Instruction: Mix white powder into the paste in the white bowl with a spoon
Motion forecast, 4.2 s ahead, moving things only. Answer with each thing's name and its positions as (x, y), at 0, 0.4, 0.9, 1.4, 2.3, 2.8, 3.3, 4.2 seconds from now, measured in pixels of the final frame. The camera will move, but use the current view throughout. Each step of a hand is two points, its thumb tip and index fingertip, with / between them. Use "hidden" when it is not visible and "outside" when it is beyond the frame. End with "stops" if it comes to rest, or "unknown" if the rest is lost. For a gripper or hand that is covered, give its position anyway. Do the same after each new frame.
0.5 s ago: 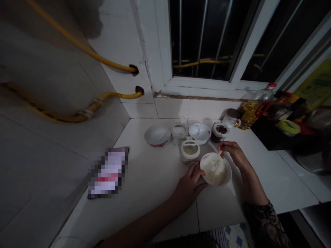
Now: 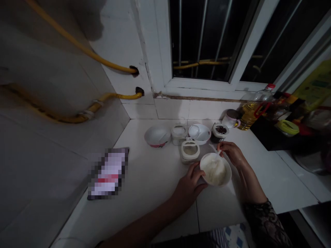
small white plastic spoon: (218, 156) (218, 154) (218, 154) (218, 154) (214, 149) (201, 150) (213, 165) (213, 165)
right hand: (221, 149)/(219, 151) (220, 149)/(218, 151) (220, 149)/(218, 151) (220, 149)/(219, 151) (220, 144)/(218, 145) (213, 150)/(207, 151) (215, 159)/(212, 165) (214, 158)/(213, 162)

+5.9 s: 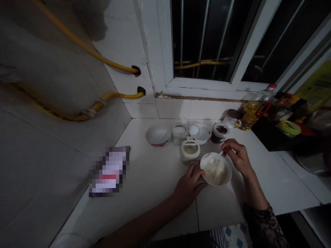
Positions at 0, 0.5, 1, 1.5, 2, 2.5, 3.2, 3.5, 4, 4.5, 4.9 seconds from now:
small white plastic spoon: (219, 155) (215, 160) (214, 163) (217, 158) (217, 157) (218, 155) (211, 149) (213, 158) (216, 159) (215, 159) (218, 156)
right hand: (225, 148)/(221, 152) (219, 153)/(216, 156) (217, 156)/(214, 158) (221, 152)/(218, 153) (222, 151)/(218, 152) (222, 149)/(219, 149) (221, 147)/(217, 148) (217, 154)/(213, 158) (219, 153)/(216, 155) (218, 153)/(215, 156) (222, 150)/(219, 151)

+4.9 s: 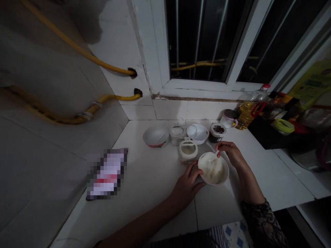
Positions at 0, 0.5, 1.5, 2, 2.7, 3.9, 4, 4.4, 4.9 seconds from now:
small white plastic spoon: (215, 155) (203, 144) (212, 163) (216, 158) (217, 156) (213, 164) (211, 165) (215, 160) (217, 157)
right hand: (219, 149)/(216, 150) (212, 144)/(209, 144) (215, 156)/(212, 159) (221, 150)/(217, 152) (221, 150)/(218, 151) (216, 157)/(212, 161) (212, 160)/(209, 165) (220, 151)/(217, 153) (221, 150)/(218, 152)

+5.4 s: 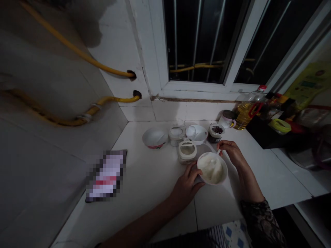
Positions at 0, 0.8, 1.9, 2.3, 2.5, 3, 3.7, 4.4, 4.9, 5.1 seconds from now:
small white plastic spoon: (217, 154) (204, 145) (211, 162) (214, 159) (212, 159) (214, 158) (212, 150) (213, 151) (210, 158) (213, 158)
right hand: (221, 148)/(218, 149) (213, 142)/(211, 142) (214, 155)/(210, 159) (217, 150)/(215, 153) (214, 154)/(210, 157) (218, 151)/(214, 152) (217, 145)/(215, 145) (219, 145)/(216, 149) (213, 155)/(210, 158) (215, 152)/(213, 154)

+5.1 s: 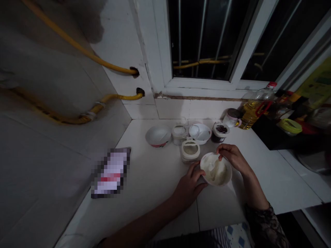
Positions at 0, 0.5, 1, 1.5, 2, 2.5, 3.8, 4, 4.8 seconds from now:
small white plastic spoon: (217, 158) (216, 158) (213, 149) (209, 148) (211, 165) (218, 158) (198, 150) (212, 150) (218, 157)
right hand: (219, 152)/(216, 154) (221, 152)/(217, 153) (221, 145)/(219, 144) (221, 146)/(216, 148) (214, 160)/(210, 164) (224, 151)/(220, 152) (207, 152)/(201, 154) (222, 145)/(217, 148) (222, 150)/(219, 151)

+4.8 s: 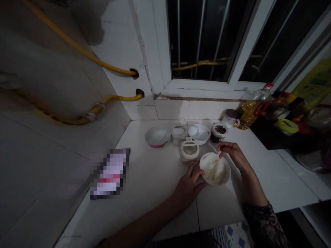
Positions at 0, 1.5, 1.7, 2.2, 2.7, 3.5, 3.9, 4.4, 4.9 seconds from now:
small white plastic spoon: (217, 156) (199, 149) (207, 146) (222, 156) (218, 157) (217, 153) (201, 147) (201, 147) (218, 155)
right hand: (221, 150)/(218, 151) (208, 150)/(202, 151) (218, 143)/(213, 144) (227, 152)/(223, 155) (221, 154)/(218, 156) (221, 148)/(218, 148) (209, 147)/(205, 147) (210, 148)/(206, 149) (220, 150)/(218, 153)

